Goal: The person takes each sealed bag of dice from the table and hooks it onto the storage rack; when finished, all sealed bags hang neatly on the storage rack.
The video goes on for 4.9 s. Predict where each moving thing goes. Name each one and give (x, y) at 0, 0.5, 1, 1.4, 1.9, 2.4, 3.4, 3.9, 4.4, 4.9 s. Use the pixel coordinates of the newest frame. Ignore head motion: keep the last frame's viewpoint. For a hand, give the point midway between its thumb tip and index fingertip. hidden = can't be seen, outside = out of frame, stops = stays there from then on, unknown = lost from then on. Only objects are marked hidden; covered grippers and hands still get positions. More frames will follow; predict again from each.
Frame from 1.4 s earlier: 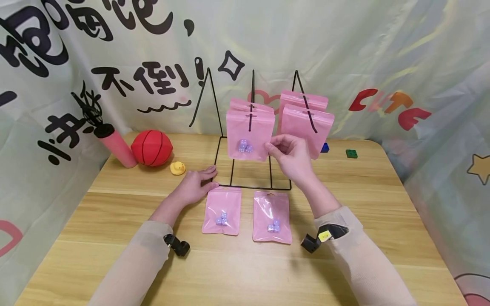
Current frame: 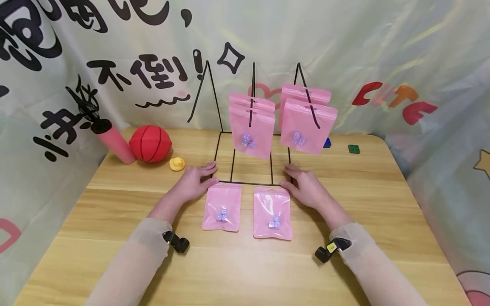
pink sealed bag of dice: (222, 208) (222, 208) (222, 208) (222, 208) (222, 208) (225, 208) (226, 203) (220, 178) (204, 154) (198, 152)
left hand: (221, 174) (222, 174) (220, 172) (215, 180) (213, 192) (214, 197) (214, 190) (203, 173) (187, 148) (180, 143)

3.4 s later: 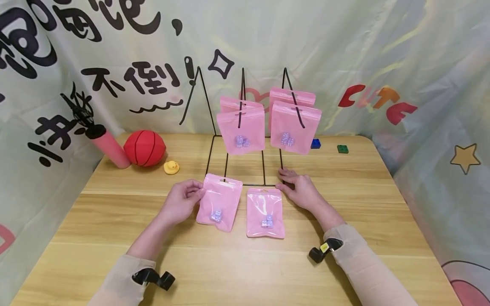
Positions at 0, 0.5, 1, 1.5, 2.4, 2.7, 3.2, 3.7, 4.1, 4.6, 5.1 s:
pink sealed bag of dice: (219, 203) (212, 179) (196, 155) (190, 153) (186, 145) (189, 137) (193, 123) (194, 115) (195, 112) stops
left hand: (208, 192) (196, 174) (179, 150) (172, 145) (170, 137) (174, 129) (180, 115) (180, 108) (180, 106) (179, 105) (168, 120)

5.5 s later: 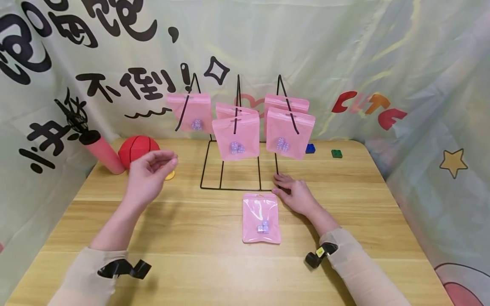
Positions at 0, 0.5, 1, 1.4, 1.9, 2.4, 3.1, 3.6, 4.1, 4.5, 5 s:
pink sealed bag of dice: (261, 218) (261, 218) (261, 218) (261, 218) (261, 218) (261, 218) (260, 208) (241, 192) (211, 177) (191, 167) (182, 157)
left hand: (179, 158) (214, 188) (234, 201) (244, 207) (248, 213) (250, 214) (248, 205) (227, 190) (195, 177) (176, 168) (167, 157)

